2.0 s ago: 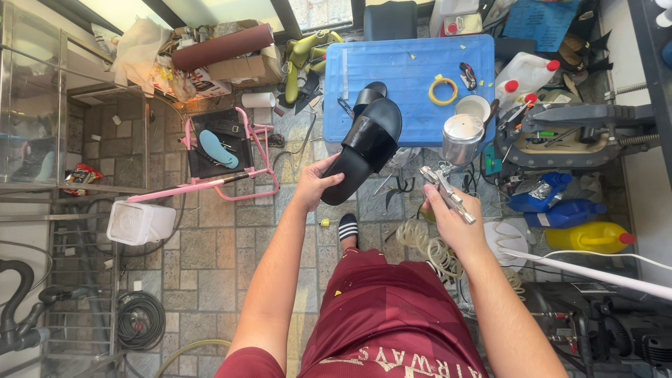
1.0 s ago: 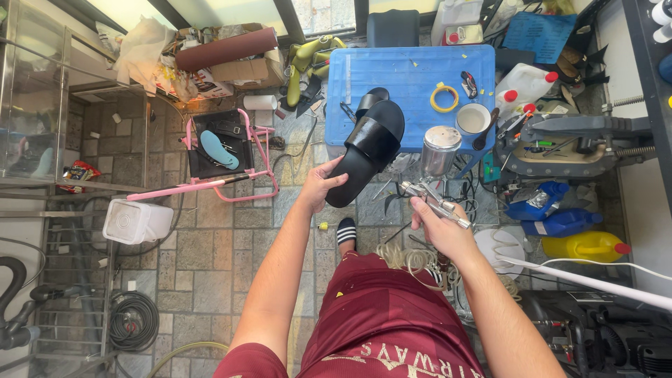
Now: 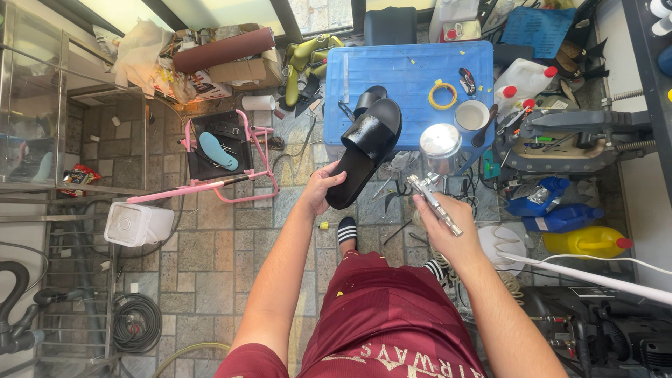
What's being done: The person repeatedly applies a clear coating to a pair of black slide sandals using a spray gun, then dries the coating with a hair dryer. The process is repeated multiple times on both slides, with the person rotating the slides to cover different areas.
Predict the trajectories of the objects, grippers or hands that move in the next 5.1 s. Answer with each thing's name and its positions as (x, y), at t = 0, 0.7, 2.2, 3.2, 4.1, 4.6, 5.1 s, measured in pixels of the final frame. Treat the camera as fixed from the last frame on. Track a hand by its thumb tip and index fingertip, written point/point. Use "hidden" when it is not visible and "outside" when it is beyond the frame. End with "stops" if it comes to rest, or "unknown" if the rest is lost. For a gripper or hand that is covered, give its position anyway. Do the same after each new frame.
black slide sandal: (364, 152) (366, 154) (365, 154) (368, 158) (369, 161) (370, 165) (368, 169)
silver spray gun with cup: (434, 176) (453, 172) (447, 171) (429, 177) (432, 177) (443, 181) (437, 191)
left hand: (345, 174)/(351, 159) (346, 178)/(350, 160) (343, 174)/(352, 164) (342, 171)/(353, 171) (344, 173)/(354, 173) (345, 177)/(355, 175) (341, 182)/(352, 182)
right hand: (418, 200)/(424, 210) (429, 190)/(429, 211) (425, 190)/(426, 211) (413, 200)/(414, 220) (415, 200)/(418, 214) (423, 201)/(423, 222) (416, 210)/(419, 223)

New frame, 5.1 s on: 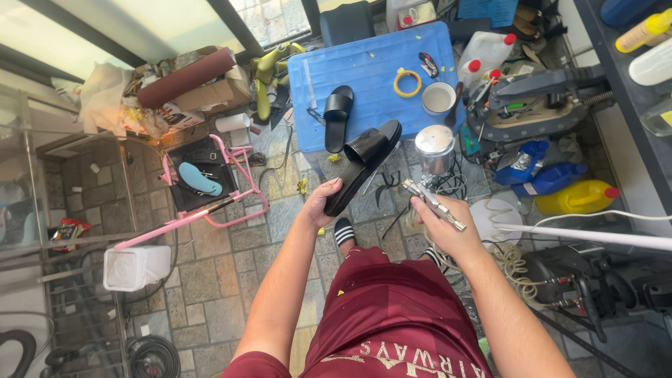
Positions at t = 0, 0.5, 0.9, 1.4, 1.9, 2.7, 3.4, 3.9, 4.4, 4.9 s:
black slide sandal: (364, 165) (390, 181) (474, 209) (475, 206) (477, 196) (478, 202) (414, 165) (367, 162) (370, 156) (361, 151)
silver spray gun with cup: (433, 181) (539, 207) (658, 366) outside outside outside hidden hidden hidden hidden
pink and white hair dryer: hidden outside outside outside outside outside outside (537, 167) (496, 165) (460, 169)
left hand: (338, 181)/(350, 180) (371, 206)/(371, 182) (445, 220)/(456, 195) (443, 220)/(454, 195) (444, 213)/(453, 185) (448, 216)/(459, 191) (386, 198)/(385, 169) (349, 194)/(343, 169) (343, 188)/(344, 164) (331, 184)/(337, 159)
right hand: (415, 202)/(420, 215) (513, 224)/(499, 222) (609, 351)/(598, 349) outside unknown

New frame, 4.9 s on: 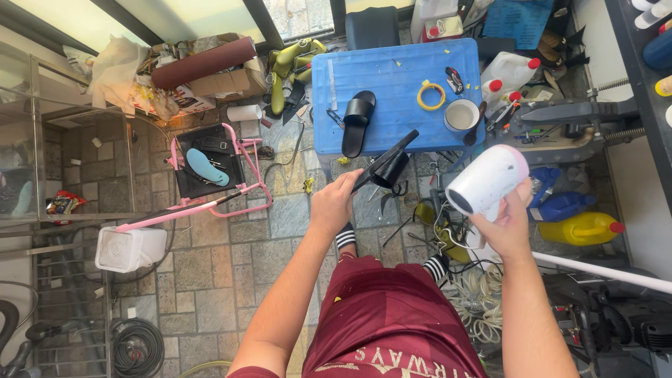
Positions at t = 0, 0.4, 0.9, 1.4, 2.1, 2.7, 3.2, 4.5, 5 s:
black slide sandal: (385, 162) (385, 162) (380, 161) (378, 161) (378, 160) (376, 160) (376, 159) (376, 173) (374, 177)
pink and white hair dryer: (488, 184) (468, 167) (424, 178) (422, 183) (415, 176) (415, 173) (404, 177) (429, 166) (426, 170)
right hand: (469, 211)/(490, 179) (452, 193)/(470, 184) (423, 200)/(436, 190) (425, 200)/(438, 181) (416, 197)/(424, 187) (417, 194)/(424, 180) (408, 199)/(412, 192) (425, 191)/(432, 170) (426, 193)/(432, 176)

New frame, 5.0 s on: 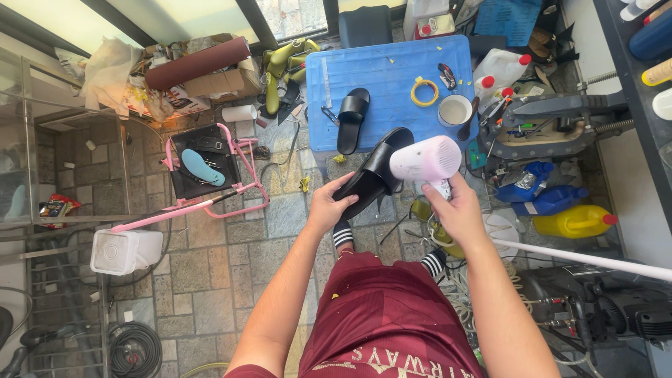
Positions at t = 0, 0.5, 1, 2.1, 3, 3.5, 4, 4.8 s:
pink and white hair dryer: (426, 162) (428, 160) (425, 163) (432, 163) (425, 154) (428, 157) (430, 160) (456, 156)
left hand: (357, 199)/(353, 172) (356, 199)/(353, 174) (357, 199)/(354, 175) (355, 197)/(353, 177) (352, 197)/(339, 187) (352, 194)/(340, 189) (347, 189)/(344, 186) (356, 186)/(363, 184)
right hand: (426, 187)/(432, 170) (426, 185)/(429, 170) (422, 189)/(425, 170) (430, 188)/(430, 181) (426, 187)/(444, 171) (432, 187)/(451, 173) (433, 191)/(452, 175) (452, 186)/(473, 169)

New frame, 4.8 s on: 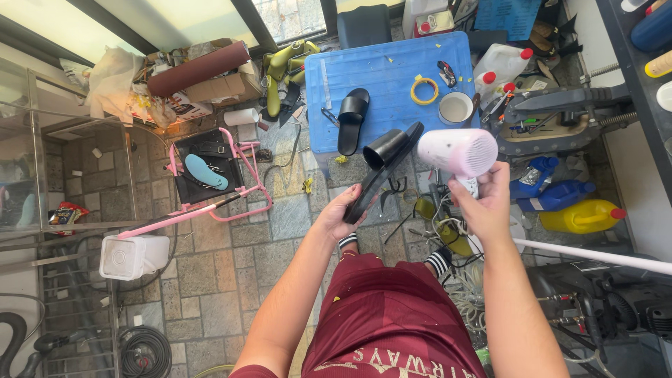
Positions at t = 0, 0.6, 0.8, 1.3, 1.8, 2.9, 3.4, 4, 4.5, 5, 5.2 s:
black slide sandal: (383, 168) (382, 179) (382, 181) (382, 186) (382, 180) (382, 182) (382, 181) (380, 182) (378, 180) (379, 188) (377, 191)
pink and white hair dryer: (458, 154) (448, 166) (447, 163) (446, 172) (451, 171) (422, 178) (418, 177) (420, 176) (423, 175) (431, 170) (427, 169)
left hand: (357, 186)/(364, 184) (359, 192)/(367, 190) (361, 192)/(366, 192) (367, 203)/(369, 188) (369, 205)/(364, 183) (353, 204)/(364, 185) (353, 203)/(364, 183) (353, 203)/(362, 184) (358, 204)/(358, 182) (362, 211)/(358, 183) (361, 211)/(358, 186)
right hand: (453, 185)/(475, 167) (447, 192)/(467, 173) (448, 192)/(465, 173) (448, 199)/(468, 184) (449, 199)/(466, 187) (423, 203)/(440, 192) (418, 204)/(434, 189) (420, 199)/(437, 188) (426, 201)/(441, 188) stops

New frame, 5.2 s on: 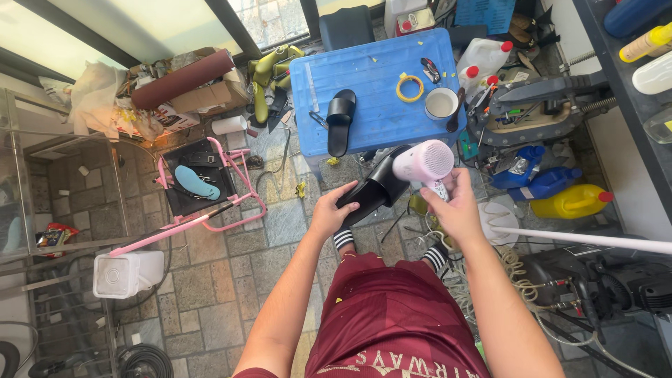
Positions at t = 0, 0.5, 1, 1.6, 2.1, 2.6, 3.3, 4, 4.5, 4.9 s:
left hand: (358, 207)/(355, 182) (356, 206)/(355, 185) (353, 202)/(353, 187) (356, 207)/(354, 188) (356, 202)/(356, 189) (342, 190)/(354, 188) (350, 196)/(350, 185) (349, 193)/(351, 185) (347, 192)/(357, 192) (346, 188)/(361, 197)

